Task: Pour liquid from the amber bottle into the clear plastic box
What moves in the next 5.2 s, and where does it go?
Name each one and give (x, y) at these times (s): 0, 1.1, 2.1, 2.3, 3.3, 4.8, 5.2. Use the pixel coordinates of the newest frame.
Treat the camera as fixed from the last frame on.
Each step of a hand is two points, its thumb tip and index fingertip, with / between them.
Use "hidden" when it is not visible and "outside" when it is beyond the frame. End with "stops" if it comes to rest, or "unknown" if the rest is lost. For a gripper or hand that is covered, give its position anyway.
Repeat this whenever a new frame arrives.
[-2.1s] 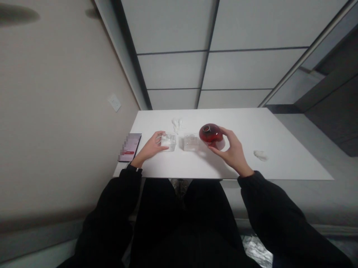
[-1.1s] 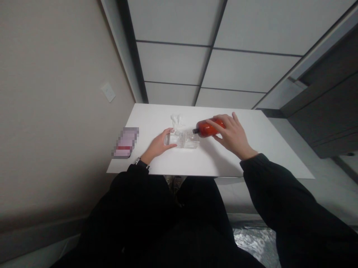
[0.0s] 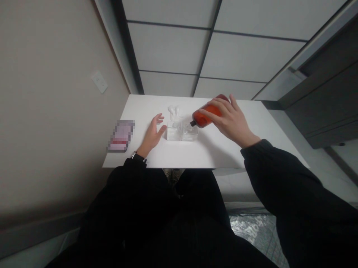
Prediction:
amber bottle: (209, 112) (201, 108) (197, 106) (196, 106) (207, 129) (207, 138) (207, 138)
black bottle cap: (204, 122) (204, 122) (204, 122) (204, 122) hidden (219, 117) (219, 119)
left hand: (166, 126)/(162, 115) (164, 124)/(163, 115) (156, 120)/(159, 116) (159, 122)/(161, 119) (185, 140)/(188, 114) (164, 110)/(164, 107) (170, 105)/(166, 104)
right hand: (212, 119)/(198, 110) (202, 113)/(187, 117) (197, 114)/(186, 121) (195, 114)/(186, 122) (210, 141)/(217, 118) (215, 121)/(218, 113) (215, 120)/(215, 116)

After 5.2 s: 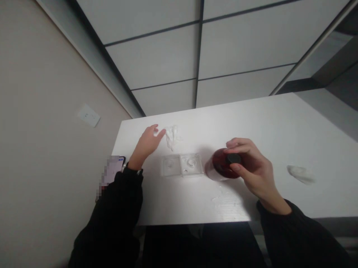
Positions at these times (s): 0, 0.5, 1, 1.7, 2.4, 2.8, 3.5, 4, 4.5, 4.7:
white pump head: (168, 134) (154, 130) (165, 165) hidden hidden hidden hidden hidden (173, 166) (173, 166)
left hand: (164, 131)/(160, 128) (157, 130)/(152, 120) (173, 168)/(169, 157) (178, 179)/(168, 157) (177, 178)/(169, 156) (178, 178)/(169, 157) (177, 177)/(168, 156) (178, 178)/(169, 155) (179, 185)/(162, 151) (181, 185)/(164, 148)
right hand: (227, 162)/(225, 154) (226, 162)/(225, 154) (235, 166)/(236, 151) (171, 171)/(165, 162) (169, 170)/(170, 160) (169, 172)/(167, 161) (166, 169)/(171, 159) (165, 169)/(169, 157) (181, 131)/(169, 130) (183, 128)/(178, 127)

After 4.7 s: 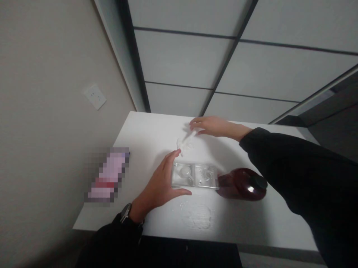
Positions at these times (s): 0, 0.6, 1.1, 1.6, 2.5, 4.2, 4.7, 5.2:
white pump head: (192, 133) (236, 166) (204, 173) (208, 177) (204, 175) (209, 179) stops
left hand: (191, 195)/(183, 152) (199, 187)/(200, 162) (200, 188)/(198, 167) (202, 189)/(198, 163) (201, 191)/(197, 162) (94, 174)/(94, 164) (105, 183)/(93, 162) (106, 181)/(92, 160)
right hand: (197, 134)/(191, 132) (239, 169)/(234, 167) (208, 180)/(212, 173) (214, 184)/(214, 176) (213, 179)/(212, 177) (252, 207)/(263, 183) (268, 206)/(268, 187) outside

